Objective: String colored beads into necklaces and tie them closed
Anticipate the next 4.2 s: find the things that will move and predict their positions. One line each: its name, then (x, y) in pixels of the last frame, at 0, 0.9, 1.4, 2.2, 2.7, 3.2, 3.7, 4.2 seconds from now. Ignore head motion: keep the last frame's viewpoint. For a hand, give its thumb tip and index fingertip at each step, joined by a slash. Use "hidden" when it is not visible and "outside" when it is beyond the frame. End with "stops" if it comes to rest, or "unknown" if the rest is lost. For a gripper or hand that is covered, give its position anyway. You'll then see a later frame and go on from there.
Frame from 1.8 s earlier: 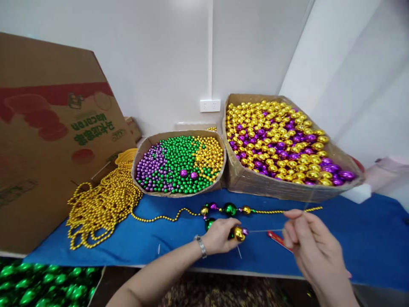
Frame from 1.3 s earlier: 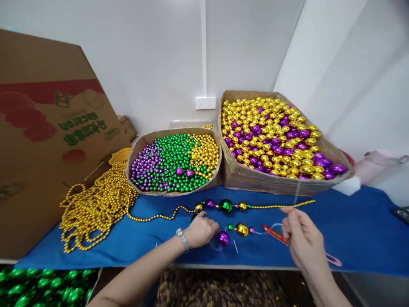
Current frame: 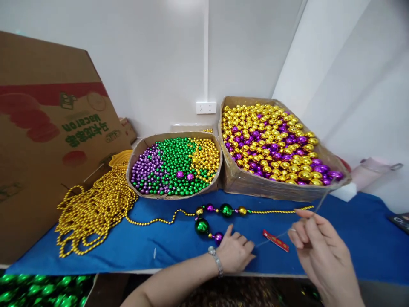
beaded necklace strand: (205, 214) (196, 209) stops
long beading needle: (323, 199) (347, 208) (284, 202) (201, 234) (201, 239) (202, 237) stops
large green bead: hidden hidden hidden (159, 214) (172, 213) (168, 220) (178, 226) (178, 226)
left hand: (256, 261)/(254, 244) (176, 233)/(181, 222) unknown
right hand: (307, 217)/(298, 212) (324, 218)/(321, 217) (278, 226)/(269, 220) (223, 258)/(214, 247) (223, 260)/(214, 253) (225, 257)/(215, 250) stops

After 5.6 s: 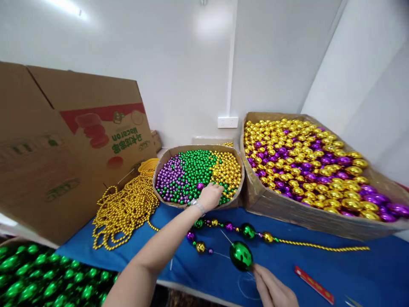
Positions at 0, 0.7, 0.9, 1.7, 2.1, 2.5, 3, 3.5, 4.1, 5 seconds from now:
long beading needle: (233, 245) (242, 241) (242, 242) (241, 246) (241, 246) (243, 255) (243, 228) (240, 230) (236, 236) (241, 234)
large green bead: (241, 256) (248, 251) (247, 252) (245, 254) (245, 254) (244, 256) (251, 258) (253, 261) (252, 266) (255, 267)
small gold bead: hidden (225, 214) (227, 218) (226, 223) (226, 225) (235, 245) hidden hidden hidden (261, 281)
medium purple bead: (210, 191) (210, 191) (210, 191) (210, 191) (210, 191) (210, 191) (215, 196) (220, 204) (219, 217) (249, 246)
left hand: (221, 196)/(224, 196) (224, 212)/(227, 211) (225, 214)/(228, 215) (225, 218)/(229, 219) (226, 220)/(228, 221) (235, 237)/(233, 241) (228, 200)/(228, 194) (222, 198)/(225, 195) (220, 207)/(227, 209) (216, 188)/(218, 188)
right hand: (259, 282)/(248, 267) (265, 274)/(256, 262) (266, 276)/(257, 264) (263, 277)/(255, 266) (263, 277)/(254, 265) (259, 270)/(252, 259) (254, 253)/(246, 244) (257, 258)/(249, 248) (257, 263)/(248, 252) (262, 262)/(254, 251)

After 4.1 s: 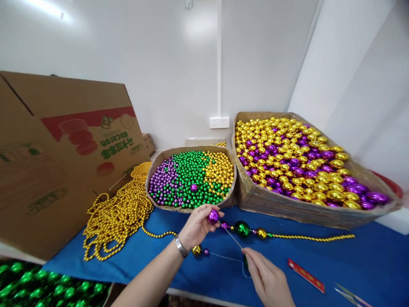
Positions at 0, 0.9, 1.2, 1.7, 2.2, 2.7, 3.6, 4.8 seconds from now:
long beading needle: (230, 235) (235, 232) (231, 233) (234, 230) (233, 232) (236, 226) (232, 229) (230, 233)
large green bead: (246, 263) (249, 263) hidden hidden hidden (250, 262) hidden (260, 272)
small gold bead: hidden (255, 277) hidden hidden hidden hidden hidden (244, 270)
medium purple bead: (213, 217) (243, 243) (239, 242) (241, 240) (240, 241) (244, 237) (239, 240) (237, 244)
small green bead: hidden hidden hidden (218, 208) (219, 212) (236, 224) (231, 228) (229, 231)
medium gold bead: hidden hidden hidden hidden hidden hidden (218, 208) (220, 219)
left hand: (213, 207)/(219, 209) (209, 189)/(212, 188) (207, 199)/(210, 200) (217, 207)/(220, 204) (219, 208)/(217, 208) (217, 187)/(217, 185) (217, 205)/(213, 201) (224, 223)/(216, 209)

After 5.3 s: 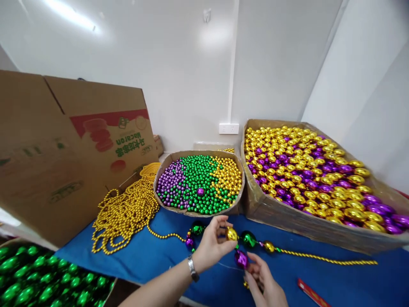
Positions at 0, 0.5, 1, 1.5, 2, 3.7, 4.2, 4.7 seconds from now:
beaded necklace strand: (201, 232) (201, 232) (201, 232) (201, 232) (201, 232) (214, 232) (218, 237) (214, 240)
long beading needle: (236, 246) (240, 244) (232, 248) (228, 248) (227, 250) hidden (317, 209) hidden
small gold bead: (247, 284) (249, 286) hidden hidden hidden (219, 255) stops
medium purple bead: (241, 259) (245, 261) (239, 266) (236, 267) (234, 267) (278, 296) (278, 296) (224, 259)
small green bead: (237, 246) (242, 249) (234, 252) (230, 252) (229, 253) hidden (241, 271) hidden
medium gold bead: (231, 235) (238, 236) (228, 240) (223, 240) (222, 243) (295, 306) (295, 306) hidden
small purple bead: hidden hidden (201, 206) (213, 220) (217, 231) (304, 304) (304, 304) hidden
left hand: (238, 243)/(228, 219) (182, 202)/(186, 198) (199, 204)/(202, 202) (211, 215)/(214, 215) (217, 224)/(219, 223) (220, 260)/(221, 261) (194, 248)/(198, 235) (261, 286)/(259, 277)
right hand: (246, 271)/(245, 255) (250, 273)/(250, 256) (245, 276)/(244, 259) stops

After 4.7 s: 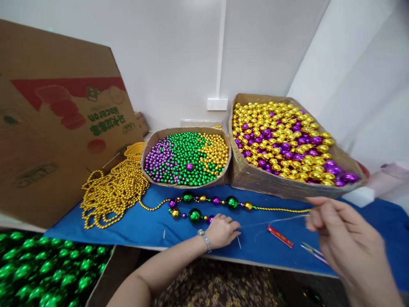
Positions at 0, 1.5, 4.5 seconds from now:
long beading needle: hidden (337, 196) (228, 225)
medium purple bead: (212, 219) (192, 218) (192, 218)
left hand: (241, 233)/(239, 228) (213, 230)/(211, 222) (101, 222)/(98, 211)
right hand: (319, 202)/(307, 198) (315, 198)/(320, 199) (239, 241)/(232, 232)

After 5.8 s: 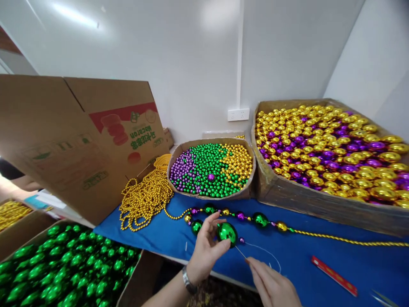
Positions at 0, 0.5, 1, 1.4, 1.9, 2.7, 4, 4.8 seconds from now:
long beading needle: (240, 252) (246, 242) (253, 234) (254, 232) (255, 232) (255, 232) (254, 227) (258, 238)
large green bead: (226, 235) (244, 240) (262, 245) (262, 242) (263, 242) (263, 244) (262, 238) (261, 242)
small gold bead: hidden hidden hidden hidden hidden (226, 193) (236, 201) (249, 226)
left hand: (229, 240)/(220, 214) (223, 191)/(224, 187) (227, 181)/(229, 180) (227, 181)/(229, 177) (227, 187)/(232, 186) (227, 191)/(229, 189) (235, 197)/(239, 197) (252, 226)/(251, 225)

